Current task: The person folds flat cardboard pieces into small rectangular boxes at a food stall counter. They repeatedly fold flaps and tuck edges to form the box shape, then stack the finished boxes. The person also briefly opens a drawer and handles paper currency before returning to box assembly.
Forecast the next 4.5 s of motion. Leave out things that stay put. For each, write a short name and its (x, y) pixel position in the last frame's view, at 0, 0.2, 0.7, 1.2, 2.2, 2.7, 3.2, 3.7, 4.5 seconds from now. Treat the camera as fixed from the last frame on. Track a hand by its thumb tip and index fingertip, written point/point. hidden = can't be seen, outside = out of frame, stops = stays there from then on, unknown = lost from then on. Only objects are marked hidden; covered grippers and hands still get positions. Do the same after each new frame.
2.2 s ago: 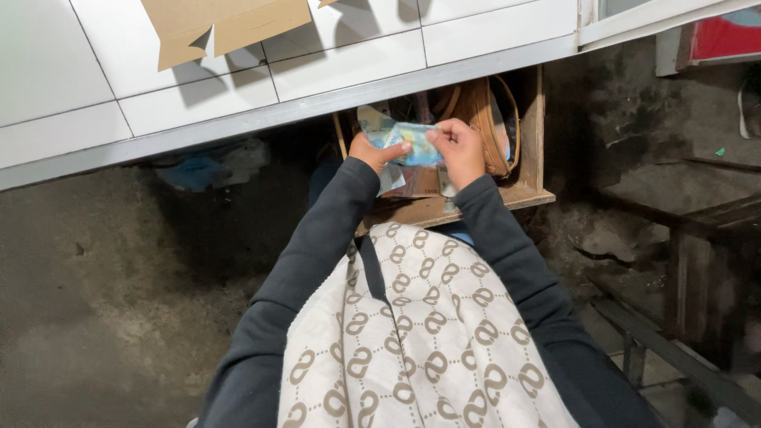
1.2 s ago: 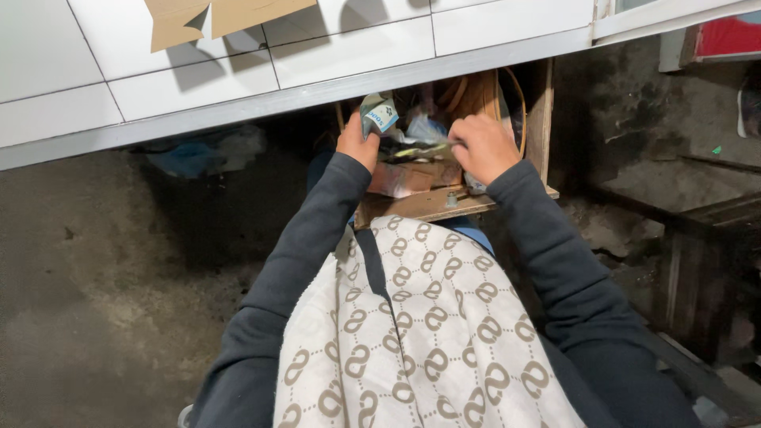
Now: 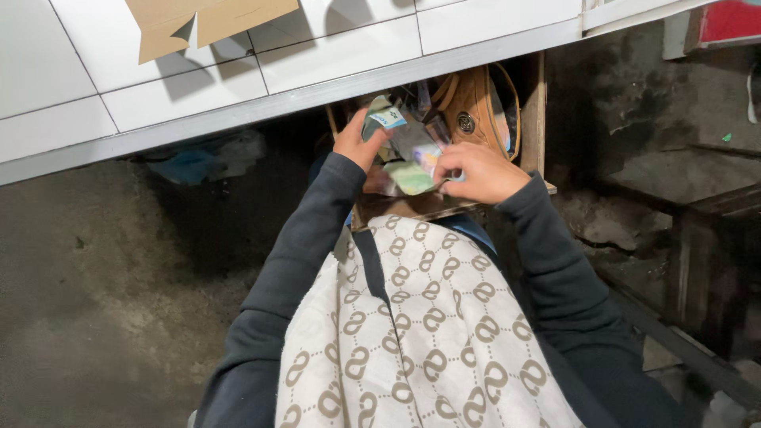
bunch of banknotes: (384, 115) (399, 139) (376, 128) (384, 137) (375, 121) (389, 114) (398, 119) (399, 120) (377, 117)
left hand: (387, 133)/(382, 110) (407, 158)/(406, 129) (379, 134)/(379, 122) (393, 148)/(397, 136) (383, 133)/(384, 125) (399, 142)/(395, 122) (402, 146)/(406, 125) (395, 135)/(393, 116) (369, 132)/(355, 101)
right hand: (440, 187)/(437, 178) (421, 141)/(421, 135) (417, 162)/(411, 155) (427, 114)/(425, 117) (451, 142)/(465, 138) (443, 156)/(448, 146) (471, 146)/(472, 137) (498, 162)/(506, 162) (408, 146)/(421, 110)

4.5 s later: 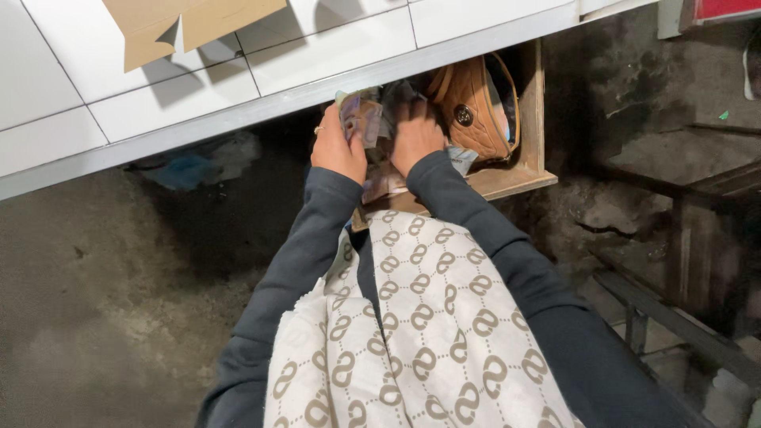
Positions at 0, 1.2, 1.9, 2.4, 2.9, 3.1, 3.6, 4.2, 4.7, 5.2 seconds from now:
cardboard box blank: (193, 19) (193, 19) (193, 19) (193, 19) outside outside (4, 173) (11, 202) outside outside
wooden drawer: (442, 145) (442, 145) (442, 145) (375, 133) hidden hidden hidden hidden hidden hidden
bunch of banknotes: (363, 119) (399, 172) (386, 166) hidden hidden hidden hidden hidden hidden hidden
left hand: (355, 135)/(339, 103) (380, 198)/(386, 183) (364, 189)/(362, 158) (280, 183)/(277, 163) (174, 161)/(165, 142) (16, 134)/(4, 100) (156, 162)/(176, 148) (159, 188)/(188, 181) outside (171, 2)/outside
right hand: (397, 146)/(408, 109) (399, 133)/(408, 129) (469, 171)/(470, 186) (444, 148)/(439, 157) (126, 11)/outside (114, 50)/(105, 39) (117, 64)/outside (78, 194)/(44, 146) (28, 169)/outside (36, 26)/outside

